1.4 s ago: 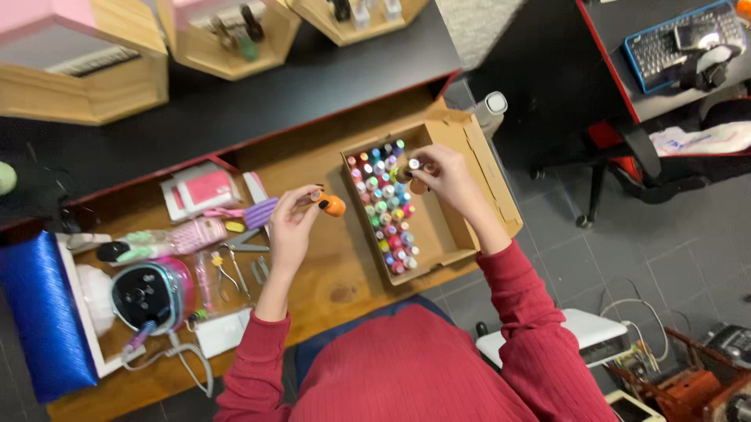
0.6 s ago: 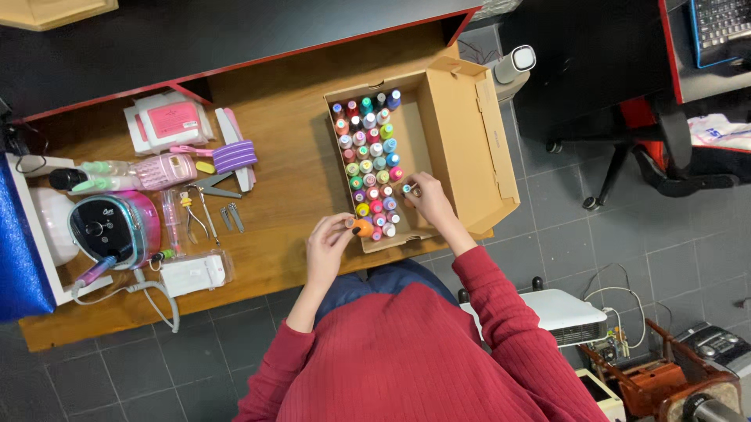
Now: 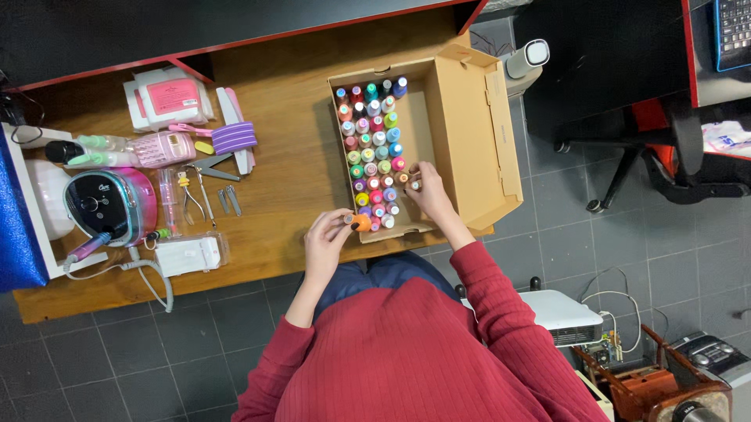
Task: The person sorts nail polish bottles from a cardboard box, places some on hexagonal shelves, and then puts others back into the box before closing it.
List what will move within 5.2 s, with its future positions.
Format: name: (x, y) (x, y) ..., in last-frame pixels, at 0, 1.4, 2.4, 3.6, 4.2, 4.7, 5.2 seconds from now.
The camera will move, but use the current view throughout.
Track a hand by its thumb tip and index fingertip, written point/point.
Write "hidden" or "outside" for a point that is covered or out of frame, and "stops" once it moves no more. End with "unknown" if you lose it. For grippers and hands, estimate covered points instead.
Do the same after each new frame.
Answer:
orange nail polish bottle: (359, 222) (392, 227) (410, 207) (403, 210) stops
left hand: (353, 226)/(350, 211) (389, 227)/(385, 195) (338, 227)/(334, 216) (234, 203)/(227, 191) outside outside outside
right hand: (410, 187)/(412, 170) (403, 222)/(391, 211) (415, 211)/(414, 204) (322, 149)/(319, 144) outside outside outside

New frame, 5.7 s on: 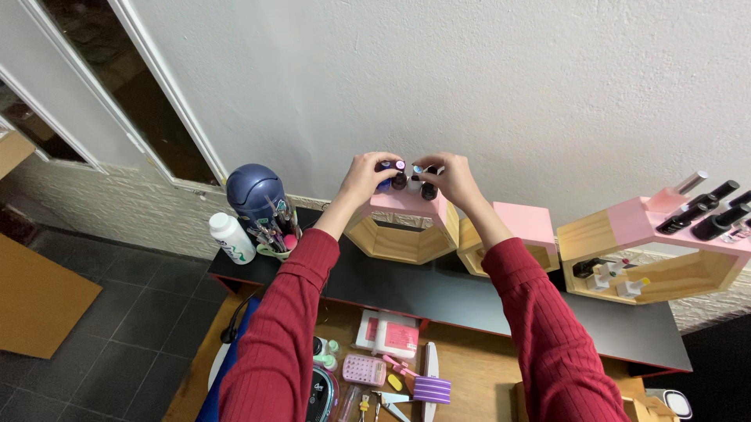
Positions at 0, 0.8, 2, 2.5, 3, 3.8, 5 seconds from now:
blue nail polish bottle: (383, 179) (448, 302) outside outside outside outside outside
dark red nail polish bottle: (399, 177) (464, 301) outside outside outside outside outside
white nail polish bottle: (414, 179) (515, 311) outside outside (578, 418) stops
black nail polish bottle: (429, 185) (532, 320) outside outside outside outside outside
left hand: (399, 174)/(402, 160) (451, 298)/(462, 283) outside outside outside outside outside
right hand: (419, 178)/(417, 163) (524, 312)/(522, 294) outside outside (575, 421)/(586, 413) outside outside

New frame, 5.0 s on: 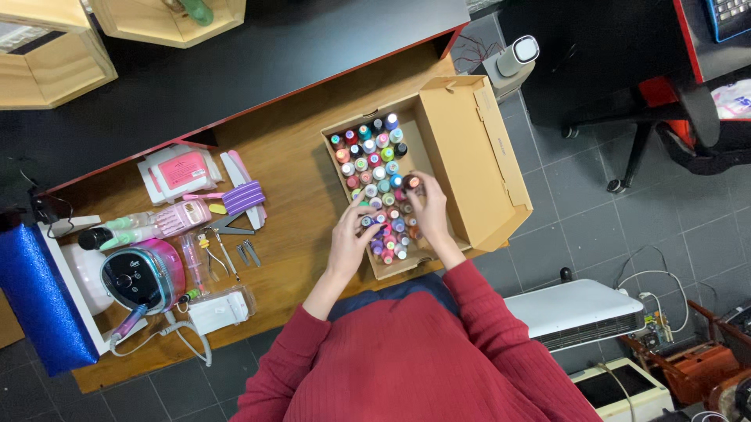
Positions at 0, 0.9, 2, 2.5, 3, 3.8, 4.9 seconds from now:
blue nail polish bottle: (373, 220) (360, 226) (407, 198) (412, 176) (412, 176) hidden hidden
dark red nail polish bottle: (411, 183) (407, 164) stops
left hand: (381, 225)/(374, 210) (365, 230)/(359, 223) (370, 228)/(357, 208) (328, 248)/(322, 237) (329, 248)/(324, 240) (316, 236)/(310, 226) (208, 24)/outside
right hand: (406, 193)/(411, 174) (409, 174)/(412, 153) (405, 209)/(409, 189) (410, 185)/(414, 168) (408, 184)/(413, 167) (391, 183)/(384, 169) outside

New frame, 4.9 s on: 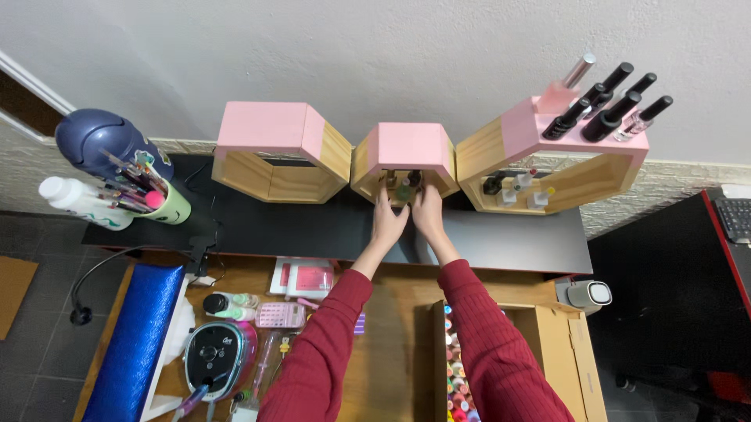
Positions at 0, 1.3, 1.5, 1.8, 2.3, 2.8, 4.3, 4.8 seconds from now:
green nail polish bottle: (405, 191) (402, 192) (402, 201) (411, 247) (443, 342) (458, 410) outside outside
glossy black nail polish bottle: (414, 179) (415, 189) (418, 196) (436, 245) (499, 358) (516, 399) (506, 393) (506, 393)
bronze nail polish bottle: (391, 183) (393, 192) (391, 202) (397, 246) (427, 340) (448, 405) outside outside
left hand: (406, 204)/(382, 175) (401, 193)/(398, 180) (402, 201)/(399, 187) (410, 247)/(408, 229) (438, 347)/(442, 324) (454, 412)/(457, 391) outside outside
right hand: (419, 189)/(421, 172) (414, 192)/(415, 177) (419, 200)/(418, 186) (439, 247)/(438, 231) (500, 357)/(505, 342) (510, 403)/(517, 388) outside outside/(522, 420)

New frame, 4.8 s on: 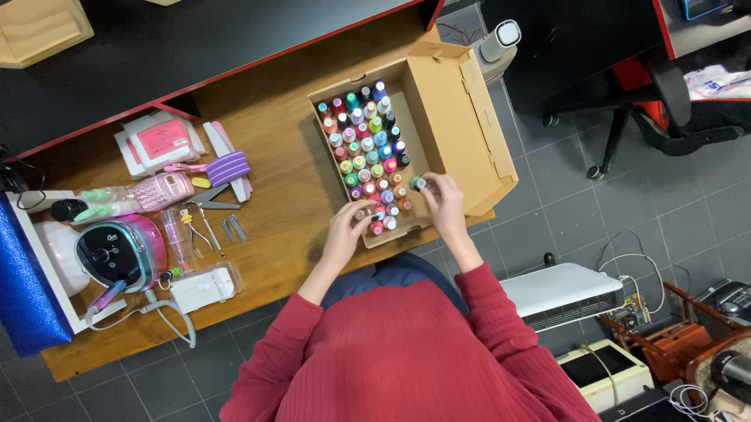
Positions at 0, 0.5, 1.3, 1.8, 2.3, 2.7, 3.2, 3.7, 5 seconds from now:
bronze nail polish bottle: (365, 213) (354, 217) (384, 215) (402, 209) (416, 188) stops
left hand: (374, 220)/(376, 203) (362, 222)/(359, 213) (386, 221)/(388, 206) (395, 228)/(393, 199) (335, 223)/(338, 213) (328, 224)/(331, 216) (325, 219)/(328, 211) (317, 180)/(319, 170) outside
right hand: (419, 187)/(421, 176) (412, 178)/(412, 167) (388, 221)/(388, 204) (404, 214)/(405, 203) (419, 196)/(417, 184) (419, 195)/(416, 185) (423, 189)/(420, 173) (407, 97)/(401, 84) outside

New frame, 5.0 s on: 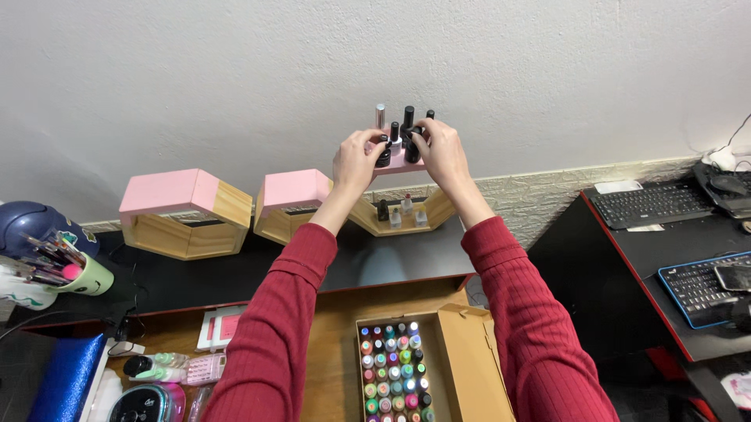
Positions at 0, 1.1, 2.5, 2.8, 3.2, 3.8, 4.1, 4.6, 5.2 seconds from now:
large black gel polish bottle: (413, 147) (438, 326) outside stops
slim black gel polish bottle: (384, 152) (378, 354) outside outside outside outside outside stops
left hand: (386, 146)/(384, 136) (370, 355)/(372, 342) outside outside outside outside outside outside (362, 328)/(366, 322)
right hand: (414, 136)/(414, 127) (441, 326)/(439, 315) outside outside outside outside outside outside (465, 331)/(457, 324)

